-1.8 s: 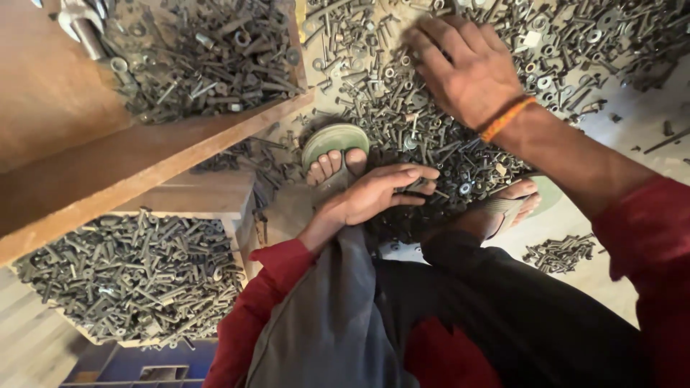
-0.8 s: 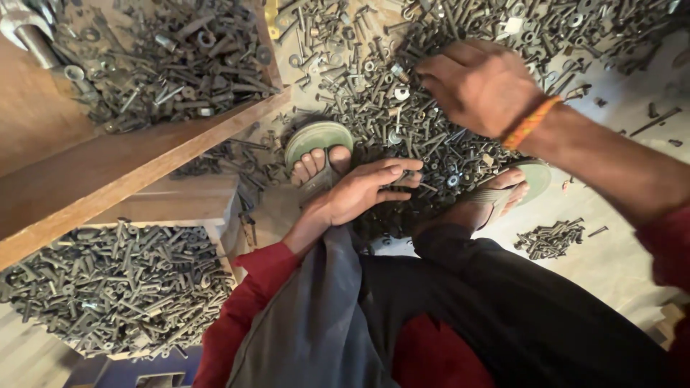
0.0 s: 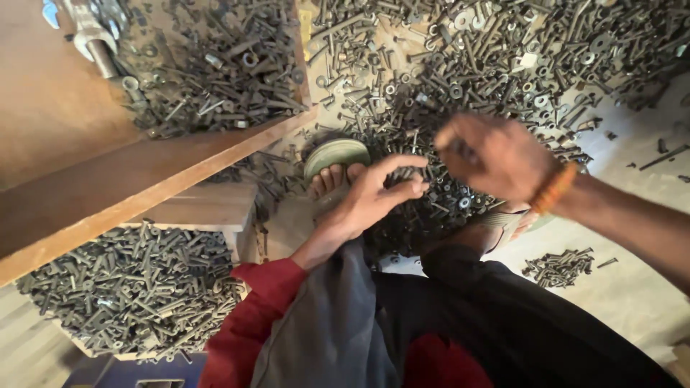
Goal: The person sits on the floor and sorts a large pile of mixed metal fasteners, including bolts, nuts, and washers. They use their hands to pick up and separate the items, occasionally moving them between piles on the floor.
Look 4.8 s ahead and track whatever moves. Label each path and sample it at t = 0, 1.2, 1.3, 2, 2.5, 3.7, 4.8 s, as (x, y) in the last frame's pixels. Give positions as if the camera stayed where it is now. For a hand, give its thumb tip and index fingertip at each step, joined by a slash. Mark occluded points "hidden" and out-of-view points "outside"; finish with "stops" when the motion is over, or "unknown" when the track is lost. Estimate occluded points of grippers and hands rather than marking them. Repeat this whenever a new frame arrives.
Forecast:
handful of short dark bolts: (404, 176) (406, 172) (408, 184) (414, 191) (414, 192) (417, 200) (410, 194)
large pile of mixed bolts, nuts and washers: (458, 106) (457, 97) (456, 97) (456, 98) (455, 97) (457, 94) (450, 94)
left hand: (420, 186)/(425, 164) (418, 180)/(427, 165) (424, 197)/(432, 183) (425, 203)/(436, 192) (423, 202)/(435, 194) (427, 211)/(438, 204) (418, 190)/(430, 186)
right hand: (457, 136)/(449, 136) (371, 99)/(358, 42) (393, 127)/(374, 85) (379, 58)/(349, 13) (436, 113)/(406, 81) (414, 143)/(384, 113) (373, 66)/outside

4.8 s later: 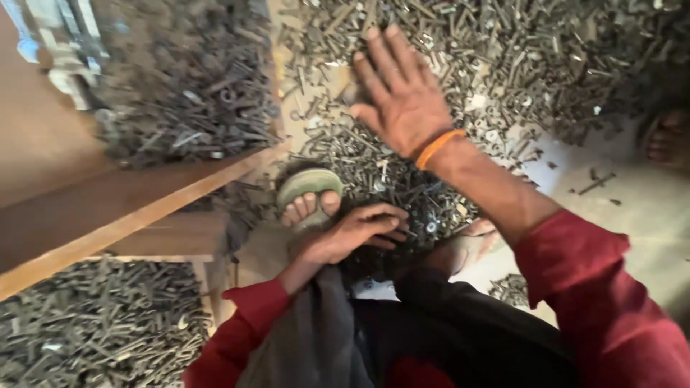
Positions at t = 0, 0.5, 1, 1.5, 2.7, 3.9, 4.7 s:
handful of short dark bolts: (386, 225) (390, 224) (389, 222) (391, 224) (379, 189) (383, 196) (375, 215)
small dark bolt: hidden hidden hidden hidden (434, 175) (412, 179) hidden
left hand: (394, 222)/(405, 218) (394, 219)/(407, 219) (394, 223)/(407, 216) (394, 225)/(408, 216) (389, 189)/(404, 178) (376, 177)/(399, 177) (385, 214)/(395, 207)
right hand: (352, 110)/(360, 51) (382, 178)/(374, 141) (393, 163)/(387, 133) (395, 77)/(394, 50) (444, 180)/(436, 164) (426, 192)/(422, 175) (425, 158)/(420, 148)

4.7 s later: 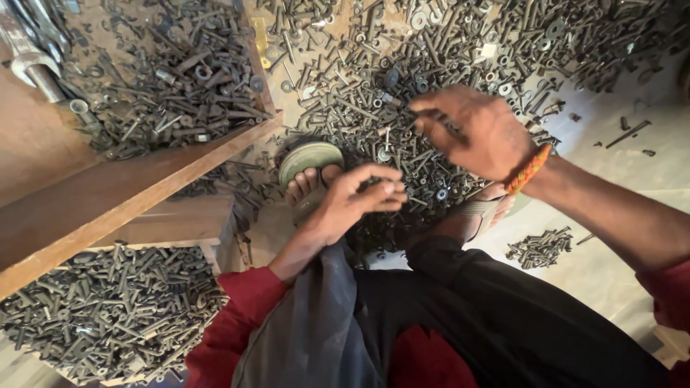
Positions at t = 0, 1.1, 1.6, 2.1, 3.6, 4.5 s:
left hand: (387, 185)/(398, 177) (369, 186)/(391, 175) (366, 181)/(394, 170) stops
right hand: (425, 120)/(419, 108) (388, 39)/outside (380, 129)/(370, 85) (362, 113)/(368, 54) (367, 49)/outside (347, 105)/(339, 55)

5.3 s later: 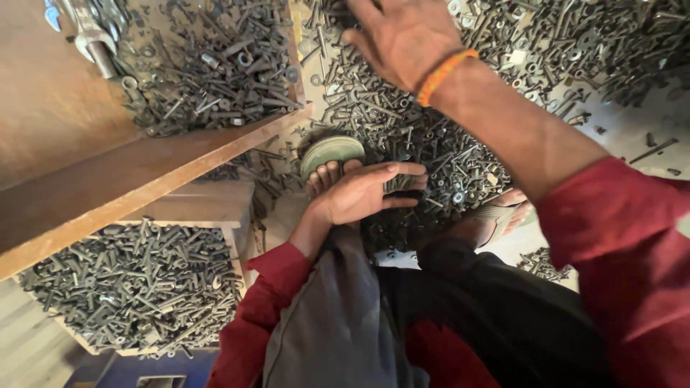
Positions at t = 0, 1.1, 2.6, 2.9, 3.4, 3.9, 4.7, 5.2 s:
right hand: (349, 40)/(356, 0) (375, 105)/(365, 60) outside (358, 95)/(337, 41) (386, 21)/outside (384, 118)/(374, 77) (411, 92)/(409, 58) (386, 97)/(391, 40)

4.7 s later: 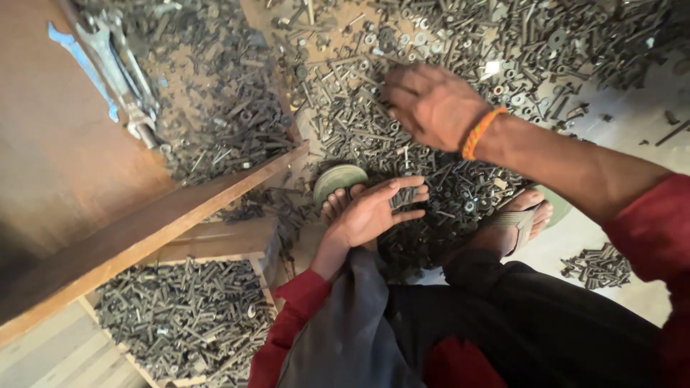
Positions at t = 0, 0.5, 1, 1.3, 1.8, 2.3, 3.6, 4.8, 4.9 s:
handful of short dark bolts: (402, 197) (403, 197) (404, 197) (404, 197) (404, 196) (402, 197) (415, 212) stops
large pile of mixed bolts, nuts and washers: (442, 114) (443, 114) (446, 112) (443, 111) (446, 112) (443, 114) (465, 111) (456, 118) (457, 120)
left hand: (392, 186)/(418, 179) (392, 187)/(418, 181) (393, 186)/(420, 181) (394, 185)/(420, 181) (394, 185)/(420, 181) (392, 186)/(418, 181) (411, 199)/(431, 199) stops
right hand: (394, 117)/(387, 89) (373, 126)/(367, 79) (354, 53)/outside (367, 127)/(360, 68) (374, 90)/(379, 42) (407, 152)/(391, 108) (487, 117)/(483, 103) (456, 186)/(449, 140) (452, 192)/(444, 149)

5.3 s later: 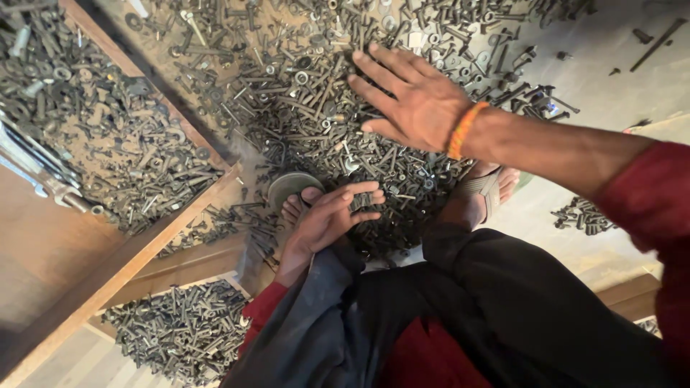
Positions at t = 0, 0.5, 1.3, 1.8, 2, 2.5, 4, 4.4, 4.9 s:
large pile of mixed bolts, nuts and washers: (377, 97) (373, 96) (377, 94) (374, 95) (372, 96) (367, 96) (365, 102) (363, 102) (368, 98)
right hand: (366, 127)/(354, 76) (376, 146)/(367, 87) (396, 160)/(380, 120) (402, 152)/(381, 122) (400, 145)/(386, 119) (385, 17)/(386, 2) (369, 109)/(311, 56) (346, 93)/(312, 56) (303, 145)/(280, 99)

